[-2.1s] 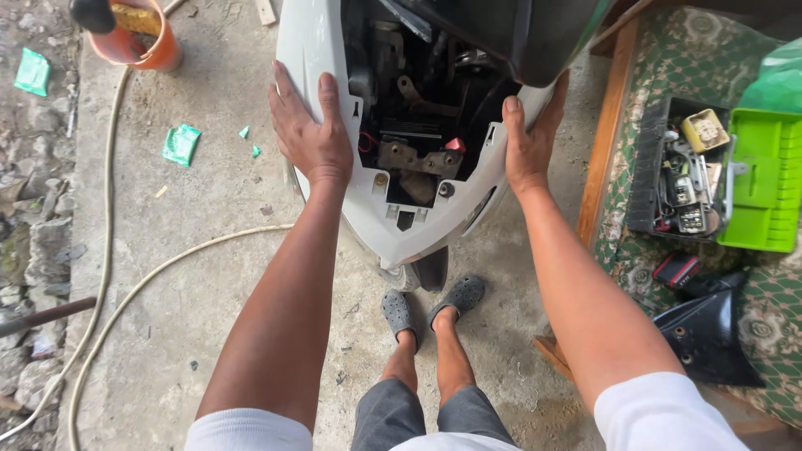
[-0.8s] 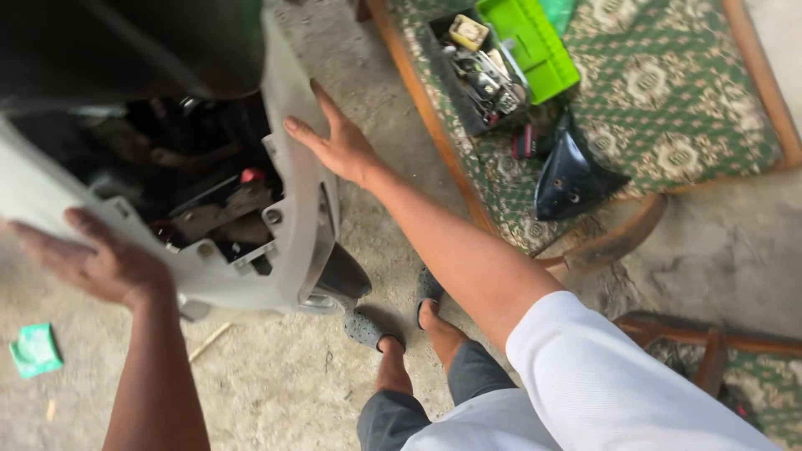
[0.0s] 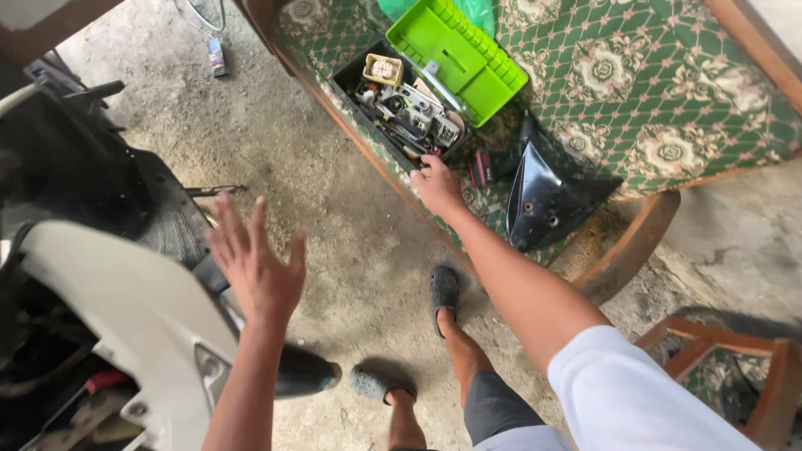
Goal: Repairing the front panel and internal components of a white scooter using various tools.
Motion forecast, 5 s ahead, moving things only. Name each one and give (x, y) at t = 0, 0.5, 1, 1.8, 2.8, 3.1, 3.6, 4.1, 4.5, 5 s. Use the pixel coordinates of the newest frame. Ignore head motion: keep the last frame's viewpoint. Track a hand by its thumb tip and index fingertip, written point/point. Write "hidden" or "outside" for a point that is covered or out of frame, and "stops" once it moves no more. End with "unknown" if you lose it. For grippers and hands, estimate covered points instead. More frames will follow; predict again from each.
yellow-handled screwdriver: hidden hidden hidden (420, 123) (163, 399) outside outside outside outside outside
left hand: (303, 233)/(262, 199) (412, 186)/(395, 163) (408, 178)/(392, 156) (403, 177)/(387, 162) (177, 415)/(137, 419) outside (192, 445)/(187, 433) outside outside outside
right hand: (413, 173)/(424, 159) (407, 130)/(411, 128) (395, 124)/(407, 128) (427, 136)/(430, 145) (168, 427)/(135, 403) outside outside outside outside outside

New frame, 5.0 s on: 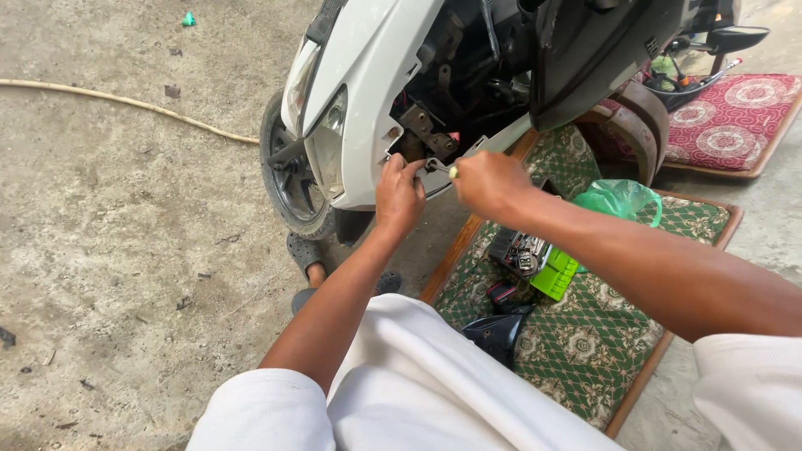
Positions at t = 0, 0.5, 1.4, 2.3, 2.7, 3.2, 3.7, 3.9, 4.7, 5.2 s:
yellow-handled screwdriver: (452, 172) (437, 173) (432, 158) (421, 160) (430, 177) (439, 170) (455, 187) (495, 190) (756, 389) (633, 335)
left hand: (416, 181)/(422, 163) (437, 173)/(451, 181) (408, 184)/(404, 161) (444, 174)/(458, 179) (446, 185)/(458, 189) (446, 177)/(460, 181) (425, 169)/(438, 177) (424, 185)/(428, 191) (541, 322)/(529, 315) (529, 325)/(515, 318)
right hand: (454, 180)/(465, 178) (462, 169)/(470, 184) (462, 188)/(457, 177) (441, 173)/(448, 188) (447, 191)/(454, 190) (453, 186)/(465, 171) (449, 171)/(457, 179) (467, 184)/(472, 192) (538, 321)/(532, 315) (495, 299)/(494, 300)

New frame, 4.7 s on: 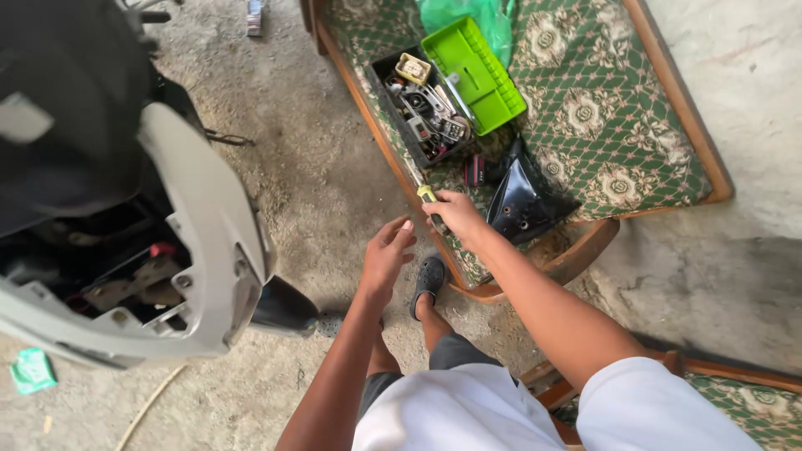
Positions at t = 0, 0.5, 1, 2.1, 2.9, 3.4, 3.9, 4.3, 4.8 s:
yellow-handled screwdriver: (426, 194) (458, 147) (454, 155) stops
black and red cordless drill: (489, 169) (489, 169) (489, 169) (489, 169) (489, 169) (489, 169) (489, 169) (491, 190) (492, 190)
left hand: (407, 225)/(409, 218) (446, 194)/(441, 195) (448, 178)/(441, 181) (535, 243)/(526, 240) (607, 323)/(594, 316) (548, 272)/(537, 264) (484, 215)/(473, 190) (489, 217)/(477, 181) (478, 202)/(477, 183)
right hand: (425, 205)/(420, 203) (446, 169)/(448, 169) (442, 161)/(442, 156) (615, 258)/(594, 249) (677, 334)/(654, 322) (646, 273)/(623, 263) (574, 217)/(564, 218) (579, 270)/(572, 273) (560, 270)/(551, 272)

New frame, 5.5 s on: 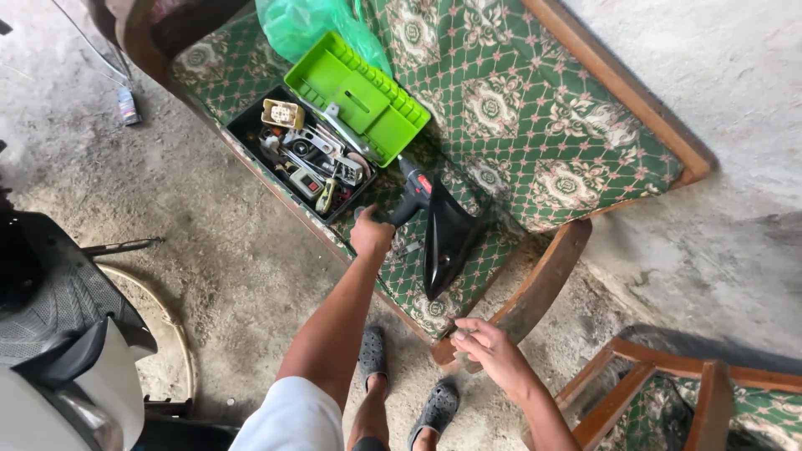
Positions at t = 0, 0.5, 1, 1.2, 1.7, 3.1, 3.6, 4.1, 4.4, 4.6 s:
black and red cordless drill: (409, 200) (411, 193) (455, 252) (517, 415) outside outside outside outside outside outside
small metal socket bit: (400, 158) (391, 136) (417, 137) (460, 165) outside outside outside outside outside outside
left hand: (389, 228)/(373, 206) (390, 218)/(368, 197) (432, 266)/(401, 236) (459, 345)/(397, 298) outside outside outside outside outside outside
right hand: (458, 336)/(455, 325) (475, 318)/(469, 308) (485, 267)/(480, 252) (484, 270)/(465, 255) outside outside outside outside outside outside

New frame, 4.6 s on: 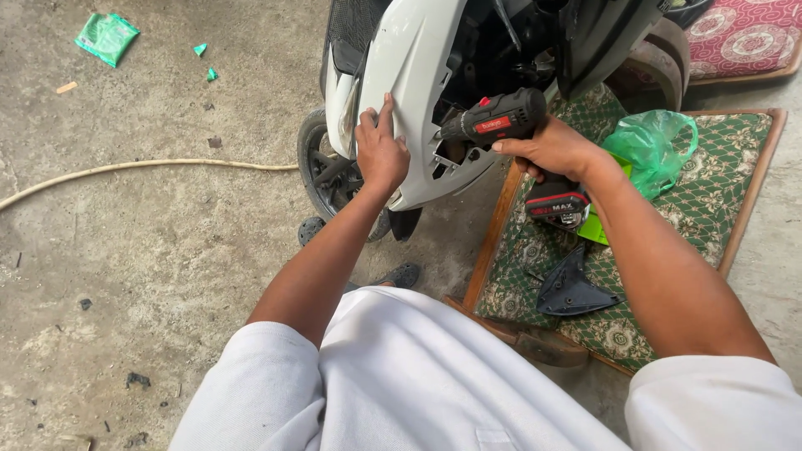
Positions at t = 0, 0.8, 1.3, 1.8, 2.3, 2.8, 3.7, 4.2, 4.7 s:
black and red cordless drill: (516, 135) (509, 144) (499, 154) (504, 161) (514, 149) (522, 148) (517, 186) (521, 198) (500, 162)
small metal socket bit: (437, 135) (438, 131) (439, 130) (441, 131) (441, 131) (444, 133) (447, 134) (466, 139) (440, 127)
left hand: (399, 141)/(387, 94) (398, 141)/(390, 93) (399, 140)/(394, 93) (396, 142)/(392, 94) (388, 146)/(391, 94) (386, 149)/(394, 95) (438, 149)/(439, 140) (466, 149)/(473, 137) (456, 149)/(463, 142)
right hand: (496, 150)/(505, 150) (505, 165)/(505, 145) (478, 163)/(486, 171) (486, 168)/(490, 176) (493, 163)/(501, 165) (504, 167)/(509, 167) (503, 195)/(494, 190) (511, 203)/(495, 202) (481, 165)/(486, 177)

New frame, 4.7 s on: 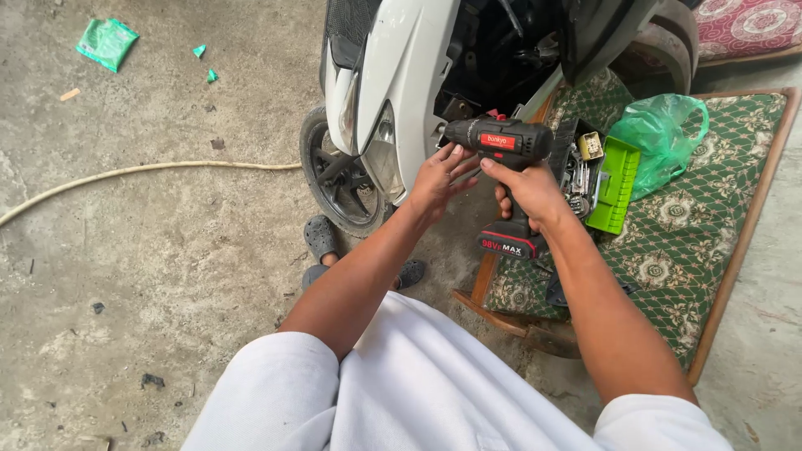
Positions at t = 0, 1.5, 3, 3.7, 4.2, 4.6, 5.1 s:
black and red cordless drill: (505, 160) (495, 232) (620, 429) (606, 433) outside outside outside
small metal socket bit: (441, 129) (493, 149) hidden (602, 437) (557, 423) (533, 414) (542, 414)
left hand: (459, 147)/(467, 138) (495, 150)/(509, 165) outside/(614, 439) outside/(593, 443) outside outside outside
right hand: (485, 165)/(492, 176) (474, 242)/(484, 226) (643, 442)/(624, 434) (608, 444)/(593, 430) outside/(565, 445) (535, 416)/(530, 412) (543, 412)/(539, 412)

